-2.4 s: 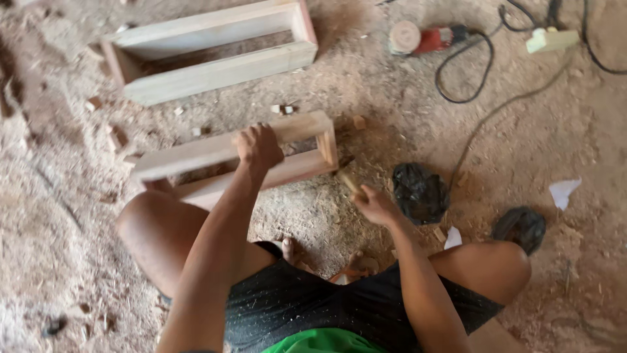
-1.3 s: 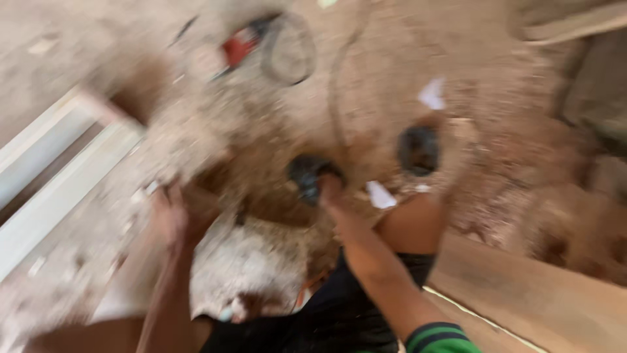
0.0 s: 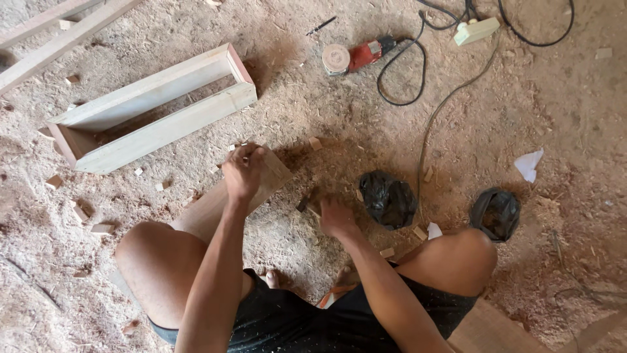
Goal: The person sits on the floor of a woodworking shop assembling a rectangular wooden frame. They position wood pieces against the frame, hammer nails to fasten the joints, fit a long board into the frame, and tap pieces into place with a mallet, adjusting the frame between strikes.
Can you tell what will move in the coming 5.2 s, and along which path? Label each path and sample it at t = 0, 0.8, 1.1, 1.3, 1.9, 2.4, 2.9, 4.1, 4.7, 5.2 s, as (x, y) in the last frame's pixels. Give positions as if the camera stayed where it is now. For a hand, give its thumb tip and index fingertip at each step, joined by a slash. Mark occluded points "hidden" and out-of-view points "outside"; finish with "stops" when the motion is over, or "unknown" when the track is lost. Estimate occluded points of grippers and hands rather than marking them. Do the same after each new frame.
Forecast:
pinkish rectangular wooden frame: (206, 216) (201, 215) (197, 215) (195, 214) (189, 218) (191, 216) (186, 220) (205, 217) (234, 245) (237, 256)
wooden-handled hammer: (313, 209) (302, 160) (278, 154) (270, 153) (265, 153) (278, 146) (277, 146) (319, 201) (313, 218) (313, 218)
left hand: (262, 143)/(263, 145) (261, 145)/(263, 143) (259, 144)/(262, 140) (260, 147)/(263, 142) (247, 148)/(231, 123) (233, 144)/(226, 124) (235, 147)/(228, 125) (261, 152)/(239, 141) (307, 219)/(289, 219) (300, 227)/(295, 219)
right hand: (314, 211)/(321, 210) (314, 186)/(320, 168) (294, 175)/(297, 155) (289, 174)/(292, 152) (292, 163)/(296, 155) (293, 159)/(305, 157) (293, 170)/(308, 170) (324, 204)/(336, 206) (369, 197)/(377, 199) (364, 189)/(376, 189)

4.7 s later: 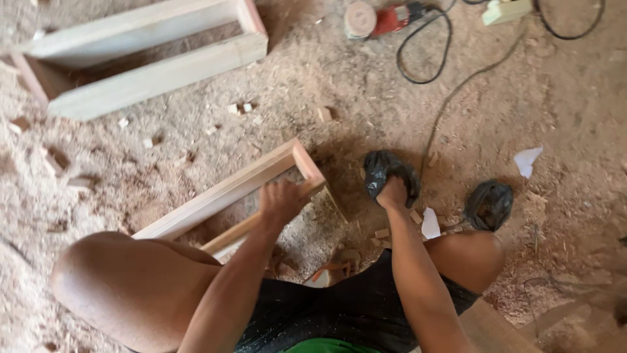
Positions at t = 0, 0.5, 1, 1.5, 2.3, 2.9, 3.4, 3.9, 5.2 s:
pinkish rectangular wooden frame: (230, 214) (232, 225) (215, 202) (200, 187) (204, 183) (208, 178) (200, 178) stops
wooden-handled hammer: (334, 201) (334, 201) (334, 201) (334, 201) (328, 179) (343, 150) (314, 155) (322, 166) (322, 149)
left hand: (309, 194)/(290, 192) (300, 201)/(296, 193) (280, 164)/(263, 159) (317, 170)/(319, 167) (287, 138)/(290, 142) (291, 136)/(293, 135) (298, 137)/(295, 134) (290, 130)/(287, 126) (260, 117)/(256, 125)
right hand: (372, 177)/(379, 180) (369, 168)/(381, 170) (401, 178)/(400, 174) (325, 168)/(324, 157) (319, 183)/(326, 182) (332, 174)/(337, 170) (320, 178)/(330, 175) (324, 184)/(335, 191) (319, 174)/(326, 181)

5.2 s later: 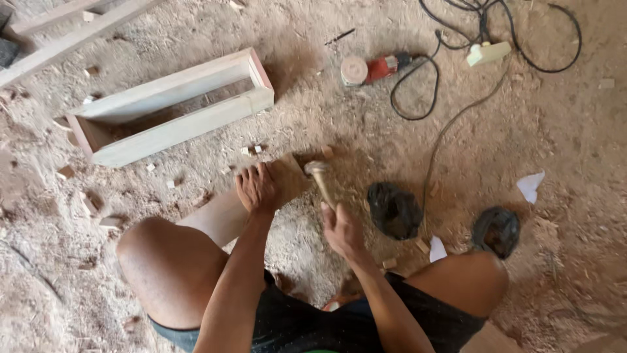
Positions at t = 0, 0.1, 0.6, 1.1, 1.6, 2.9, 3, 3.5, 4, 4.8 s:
wooden-handled hammer: (322, 185) (343, 191) (316, 201) (321, 197) (343, 189) (345, 208) (340, 209) (321, 211) (320, 212) (324, 208)
left hand: (269, 159)/(265, 166) (268, 159)/(264, 166) (270, 160)/(264, 162) (272, 160)/(267, 166) (268, 218)/(253, 166) (296, 214)/(284, 208) (294, 212)/(283, 210) (291, 214)/(278, 214) (288, 215)/(283, 211) (289, 208)/(283, 209)
right hand: (324, 208)/(331, 214) (332, 215)/(333, 215) (322, 216)/(330, 211) (324, 210)/(329, 204) (343, 205)/(351, 209) (349, 216)/(351, 235) (345, 216)/(342, 235) (327, 221)/(328, 243) (324, 220)/(326, 244) (335, 217)/(334, 238)

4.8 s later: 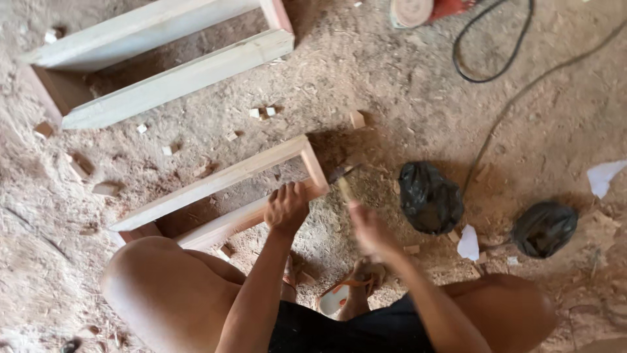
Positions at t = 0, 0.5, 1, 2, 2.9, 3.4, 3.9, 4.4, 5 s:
pinkish rectangular wooden frame: (223, 198) (218, 202) (216, 207) (212, 208) (204, 209) (199, 212) (200, 213) (201, 210) (182, 207)
wooden-handled hammer: (347, 191) (381, 180) (352, 202) (357, 181) (386, 176) (341, 206) (346, 193) (345, 217) (345, 217)
left hand: (305, 184)/(298, 185) (301, 190)/(299, 187) (305, 193)/(302, 187) (303, 191)/(299, 190) (302, 189)/(297, 186) (295, 192)/(294, 183) (295, 191)/(294, 185) (276, 206)/(269, 196) (282, 140)/(252, 138)
right hand: (359, 204)/(355, 227) (389, 196)/(378, 221) (381, 200)/(384, 225) (366, 194)/(357, 213) (387, 196)/(377, 221) (359, 212)/(362, 231) (350, 206)/(352, 218) (425, 195)/(429, 194) (406, 180)/(414, 175)

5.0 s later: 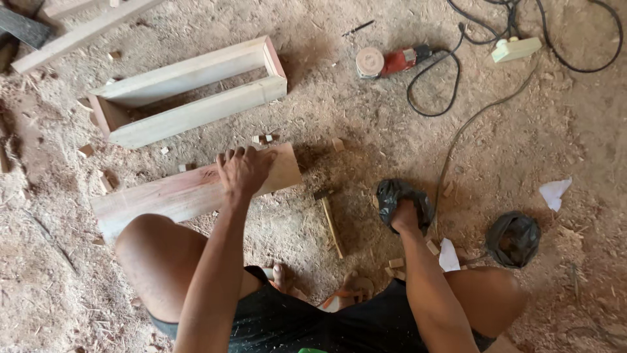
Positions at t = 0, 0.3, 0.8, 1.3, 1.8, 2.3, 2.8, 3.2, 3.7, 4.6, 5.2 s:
wooden-handled hammer: (330, 220) (330, 220) (330, 220) (331, 224) (328, 199) (314, 154) (297, 154) (313, 146) (308, 145) (299, 149) (293, 152)
left hand: (277, 152)/(253, 154) (278, 155)/(261, 134) (341, 193)/(348, 190) (271, 151)/(274, 150) (288, 142)/(286, 132) (287, 140)/(285, 132) (285, 145)/(285, 133) (265, 136)/(261, 139) (264, 133)/(262, 145) stops
right hand: (382, 194)/(389, 193) (385, 198)/(394, 197) (367, 189)/(365, 191) (323, 208)/(329, 204) (322, 202)/(326, 215) (320, 179)/(325, 164) (311, 179)/(317, 163) (324, 178)/(327, 167) (318, 181)/(324, 178) (306, 173)/(315, 176) (302, 173)/(312, 171)

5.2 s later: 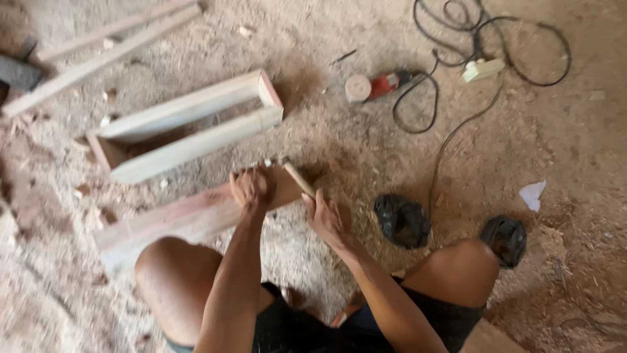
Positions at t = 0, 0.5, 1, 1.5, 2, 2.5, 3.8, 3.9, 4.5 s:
pinkish rectangular wooden frame: (198, 218) (200, 221) (197, 199) (193, 197) (203, 221) (206, 232) (202, 221) stops
wooden-handled hammer: (298, 178) (343, 211) (358, 228) (361, 227) (361, 227) (361, 227) (314, 209) (311, 210) (322, 210)
left hand: (265, 162)/(265, 170) (287, 179)/(273, 160) (218, 184)/(222, 160) (214, 173)/(220, 157) (265, 221)/(266, 168) (314, 218)/(314, 221) (304, 195)/(302, 199) (301, 195)/(301, 200) (269, 186)/(266, 155)
right hand: (305, 197)/(313, 194) (344, 230)/(351, 236) (397, 210)/(399, 218) (389, 220)/(393, 217) (391, 210)/(399, 209) (322, 217)/(318, 221) (327, 227)/(332, 221) (326, 229)/(331, 223) (337, 235)/(340, 225)

